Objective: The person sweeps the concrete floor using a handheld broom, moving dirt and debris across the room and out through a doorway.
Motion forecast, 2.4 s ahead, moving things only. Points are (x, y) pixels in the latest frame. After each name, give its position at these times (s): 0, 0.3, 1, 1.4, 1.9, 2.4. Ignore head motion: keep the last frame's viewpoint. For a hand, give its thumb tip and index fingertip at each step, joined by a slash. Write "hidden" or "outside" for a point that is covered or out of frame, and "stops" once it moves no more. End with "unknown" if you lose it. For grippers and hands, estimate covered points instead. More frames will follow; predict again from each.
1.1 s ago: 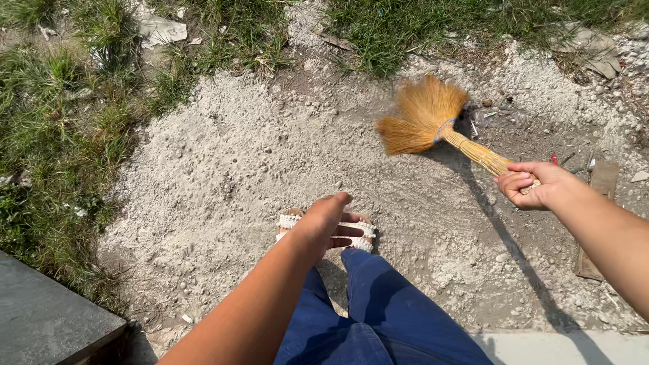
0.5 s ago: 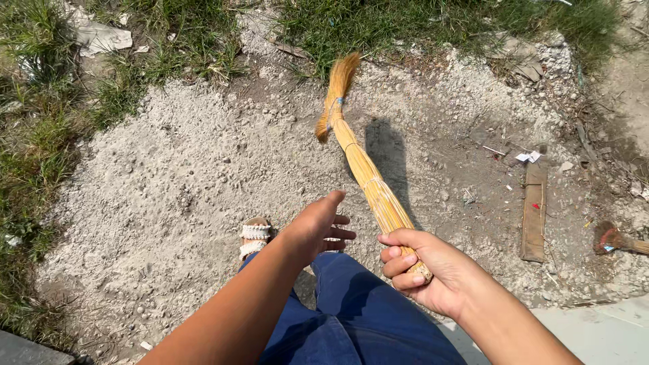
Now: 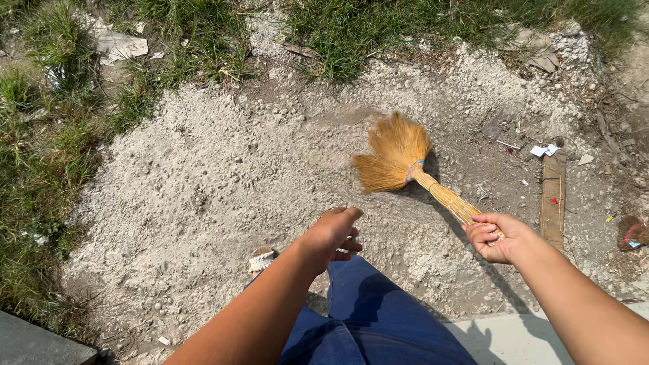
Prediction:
yellow straw hand broom: (421, 176) (449, 182) (170, 290) (204, 227) outside (132, 210)
left hand: (358, 211)/(356, 213) (346, 218)/(349, 219) (216, 290)/(228, 293) (167, 321)/(187, 310) outside/(142, 361) (104, 295)/(135, 282)
right hand: (474, 218)/(467, 225) (452, 262)/(457, 259) (243, 295)/(248, 294) (256, 290)/(261, 286) outside (166, 199)/(169, 195)

